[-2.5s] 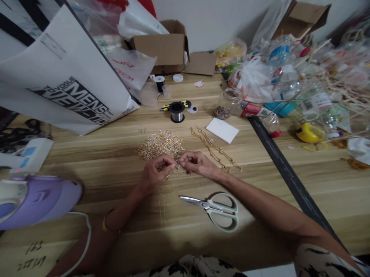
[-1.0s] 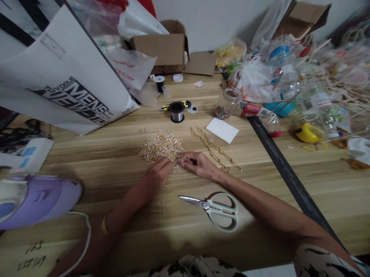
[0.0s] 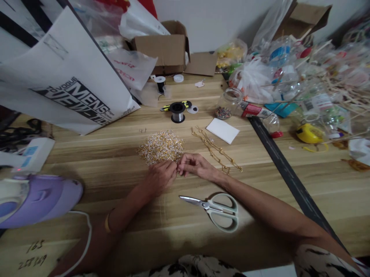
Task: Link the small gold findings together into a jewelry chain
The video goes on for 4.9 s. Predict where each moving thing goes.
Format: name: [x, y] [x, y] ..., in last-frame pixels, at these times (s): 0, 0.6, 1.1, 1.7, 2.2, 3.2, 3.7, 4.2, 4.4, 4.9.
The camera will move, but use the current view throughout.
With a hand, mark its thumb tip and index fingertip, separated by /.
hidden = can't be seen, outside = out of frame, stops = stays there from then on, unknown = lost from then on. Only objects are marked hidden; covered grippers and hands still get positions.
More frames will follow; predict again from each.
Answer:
left hand: [175, 170]/[174, 174] [175, 169]/[173, 174] [177, 168]/[177, 171] [182, 172]/[178, 169] [182, 170]/[178, 171] [183, 172]/[179, 172] [179, 168]/[176, 170] stops

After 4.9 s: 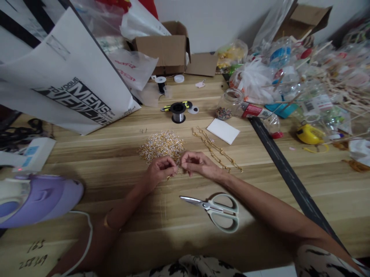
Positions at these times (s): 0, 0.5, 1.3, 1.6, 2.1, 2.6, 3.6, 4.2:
right hand: [183, 166]/[184, 168] [183, 167]/[183, 169] [183, 166]/[183, 166] [178, 171]/[181, 168] [181, 171]/[181, 175] [182, 173]/[182, 175] [182, 164]/[184, 167] [181, 165]/[183, 169]

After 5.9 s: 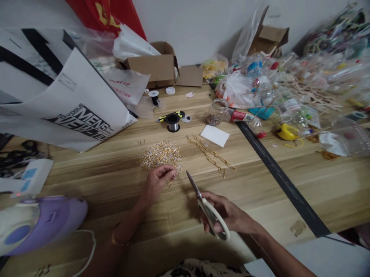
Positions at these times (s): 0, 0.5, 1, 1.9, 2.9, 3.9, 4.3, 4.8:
white-handled scissors: [202, 202] [198, 201] [193, 196] [192, 195] [192, 195] [193, 195] stops
left hand: [177, 172]/[175, 172] [177, 171]/[173, 171] [180, 175]/[176, 175] [181, 178]/[178, 177] [182, 178]/[181, 178] [181, 175]/[179, 174] stops
right hand: [213, 237]/[196, 198] [218, 210]/[191, 200] [196, 205]/[186, 195] [191, 199]/[187, 197] [190, 200]/[189, 200] [191, 198]/[189, 199] [192, 198]/[190, 200] [195, 194]/[190, 195]

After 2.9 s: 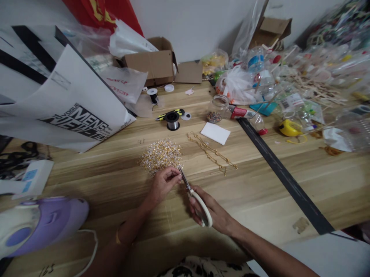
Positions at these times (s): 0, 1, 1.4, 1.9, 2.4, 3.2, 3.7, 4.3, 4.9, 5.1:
white-handled scissors: [193, 194] [194, 194] [194, 193] [195, 192] [195, 193] [194, 195] [194, 193] [195, 194] [203, 215] [199, 220]
small gold beaded chain piece: [180, 178] [179, 177] [177, 176] [176, 177] [174, 176] [174, 175] [175, 176] [177, 177] [173, 175] [174, 176]
left hand: [183, 177]/[181, 177] [181, 174]/[180, 173] [180, 172]/[179, 173] [180, 172]/[179, 174] [178, 171]/[175, 172] [177, 170]/[174, 171] [180, 172]/[177, 173] [181, 173]/[178, 175] [175, 169]/[173, 172] [175, 169]/[173, 172]
right hand: [191, 199]/[190, 199] [192, 198]/[190, 198] [193, 197]/[191, 199] [196, 194]/[191, 194] [198, 194]/[190, 192] [198, 194]/[187, 194] [198, 194]/[188, 194] [195, 198]/[191, 200] [209, 223]/[196, 210] [208, 224]/[192, 214]

